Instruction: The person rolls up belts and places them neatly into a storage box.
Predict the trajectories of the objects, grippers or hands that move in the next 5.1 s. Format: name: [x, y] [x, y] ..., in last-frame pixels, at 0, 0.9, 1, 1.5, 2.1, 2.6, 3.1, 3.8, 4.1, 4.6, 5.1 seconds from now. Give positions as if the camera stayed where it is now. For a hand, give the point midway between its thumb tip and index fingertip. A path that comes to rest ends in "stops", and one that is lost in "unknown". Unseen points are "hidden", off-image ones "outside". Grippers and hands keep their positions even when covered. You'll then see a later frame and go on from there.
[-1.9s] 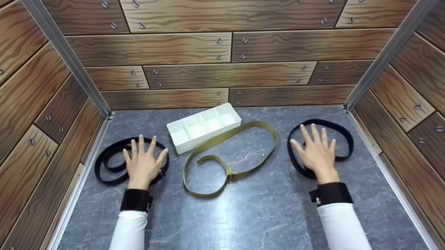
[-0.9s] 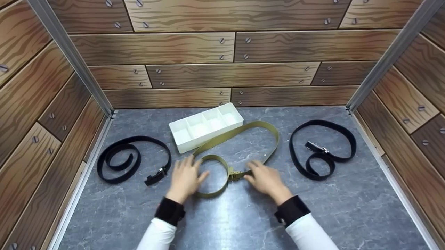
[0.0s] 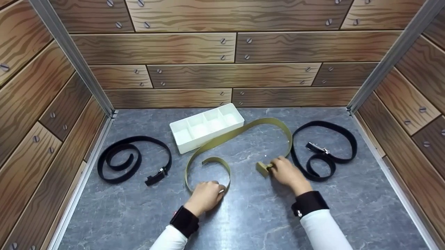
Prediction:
left hand: [230, 193] [222, 168] [225, 172] [231, 185] [231, 181] [229, 189] [224, 183] [231, 182] [230, 179] [232, 185] [229, 182]
right hand: [276, 168] [237, 176] [239, 176] [238, 182] [234, 189] [239, 188] [241, 180] [233, 185] [234, 184] [236, 179] [237, 181]

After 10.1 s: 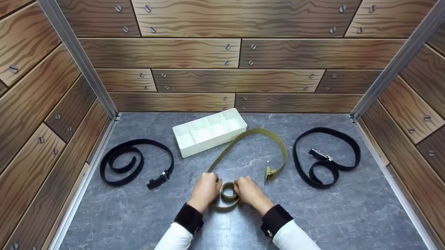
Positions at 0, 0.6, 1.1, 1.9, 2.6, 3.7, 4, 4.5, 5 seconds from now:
olive green canvas belt: [227, 150] [225, 150] [225, 149] [229, 155] [233, 168] [235, 168] [235, 168] [236, 154] [235, 153]
left hand: [226, 184] [218, 191] [218, 189] [219, 189] [218, 189] [217, 187] [217, 187] [217, 184] [221, 185]
right hand: [242, 191] [232, 195] [216, 171] [226, 176] [246, 166] [252, 165] [252, 166] [233, 182] [231, 191]

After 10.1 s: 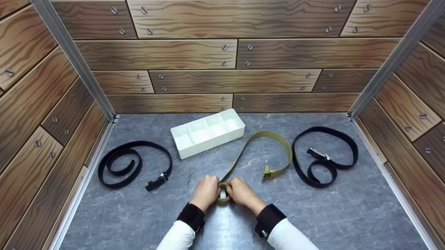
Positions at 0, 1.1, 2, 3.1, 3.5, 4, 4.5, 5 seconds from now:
olive green canvas belt: [241, 153] [241, 151] [238, 149] [235, 148] stops

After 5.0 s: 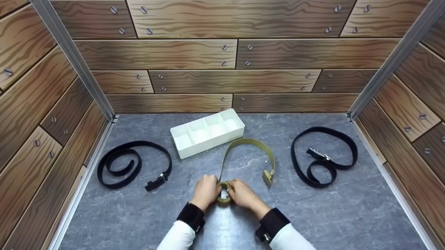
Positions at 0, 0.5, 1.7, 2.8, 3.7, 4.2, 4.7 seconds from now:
olive green canvas belt: [232, 146] [231, 146] [229, 149] [232, 154] [233, 156] stops
left hand: [225, 188] [216, 188] [219, 187] [223, 189] stops
right hand: [233, 188] [262, 177] [230, 188] [229, 184] [231, 184] [233, 189] [233, 189]

